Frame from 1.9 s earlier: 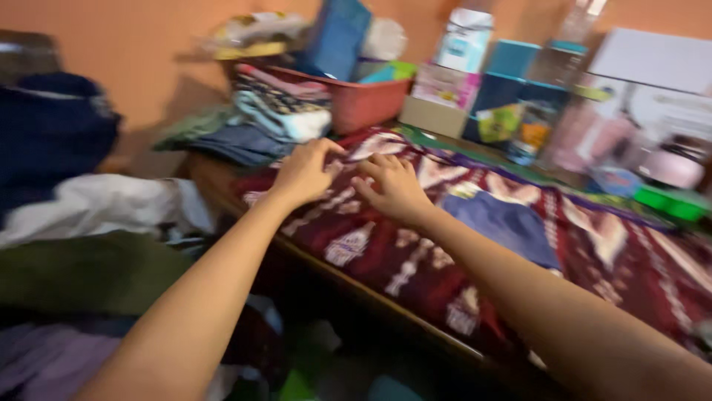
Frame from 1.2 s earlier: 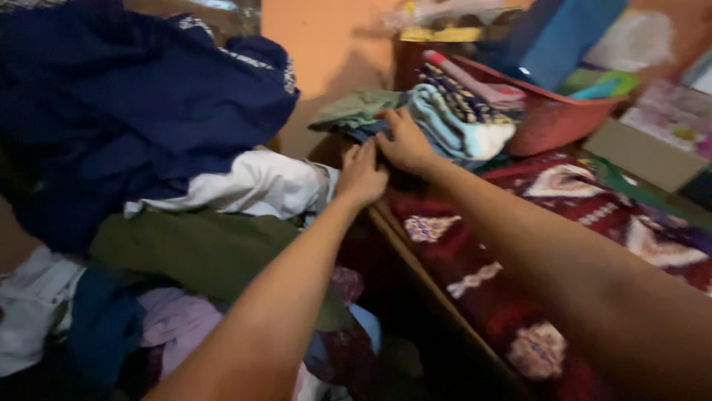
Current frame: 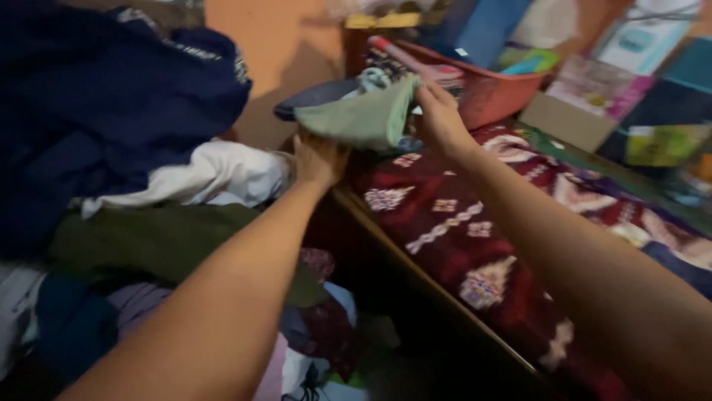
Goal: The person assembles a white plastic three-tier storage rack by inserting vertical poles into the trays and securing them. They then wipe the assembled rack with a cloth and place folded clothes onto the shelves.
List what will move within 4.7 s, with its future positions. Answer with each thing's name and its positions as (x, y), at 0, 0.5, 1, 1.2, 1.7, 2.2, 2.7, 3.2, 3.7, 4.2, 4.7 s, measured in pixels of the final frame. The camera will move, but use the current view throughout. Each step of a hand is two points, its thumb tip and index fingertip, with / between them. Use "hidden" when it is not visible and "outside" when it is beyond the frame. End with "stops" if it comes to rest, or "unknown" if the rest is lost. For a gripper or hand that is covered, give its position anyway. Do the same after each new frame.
folded light green shorts: (362, 117) (669, 212) outside (690, 306) (669, 299) outside outside hidden hidden hidden hidden
folded blue and cream clothes stack: (681, 263) (681, 263) (681, 263) (681, 263) (681, 263) outside outside hidden hidden hidden hidden
left hand: (345, 145)/(338, 127) (548, 100)/(602, 160) (665, 272)/(645, 242) (652, 276)/(631, 252) (660, 277)/(591, 259) (640, 211)/(654, 229) outside unknown
right hand: (415, 83)/(402, 84) outside outside outside outside outside outside unknown

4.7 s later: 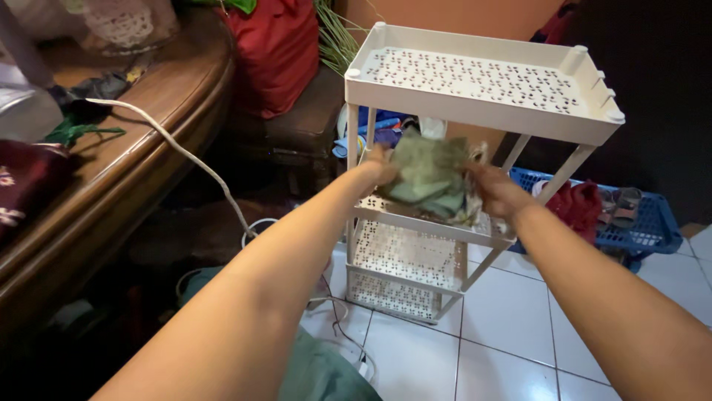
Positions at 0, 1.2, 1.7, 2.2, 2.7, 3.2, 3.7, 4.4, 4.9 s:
folded light green shorts: (428, 173) (405, 173) (340, 244) stops
left hand: (401, 169)/(388, 145) (411, 213)/(413, 190) (103, 273)/(139, 259) unknown
right hand: (463, 165)/(452, 168) (408, 184)/(406, 147) outside unknown

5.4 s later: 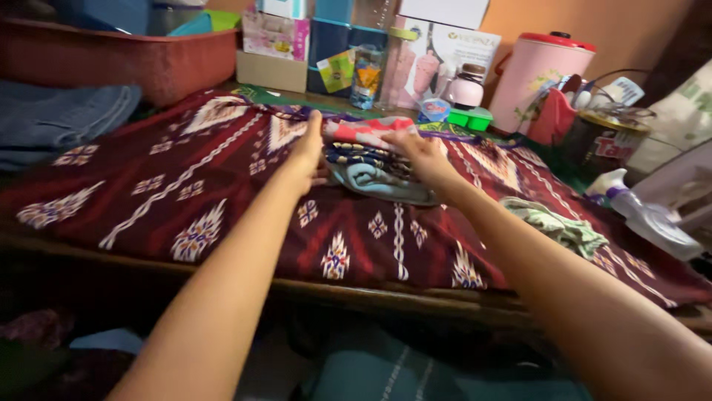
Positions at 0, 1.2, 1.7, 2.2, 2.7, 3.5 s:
folded red and grey floral cloth: (369, 131) (390, 124) (380, 129) (509, 139) outside hidden
left hand: (317, 119)/(329, 146) (359, 151)/(355, 138) (385, 109)/(364, 107) (517, 138)/(510, 133) outside outside
right hand: (402, 142)/(391, 144) (412, 126)/(416, 134) (400, 128)/(399, 132) (584, 142)/(554, 157) outside unknown

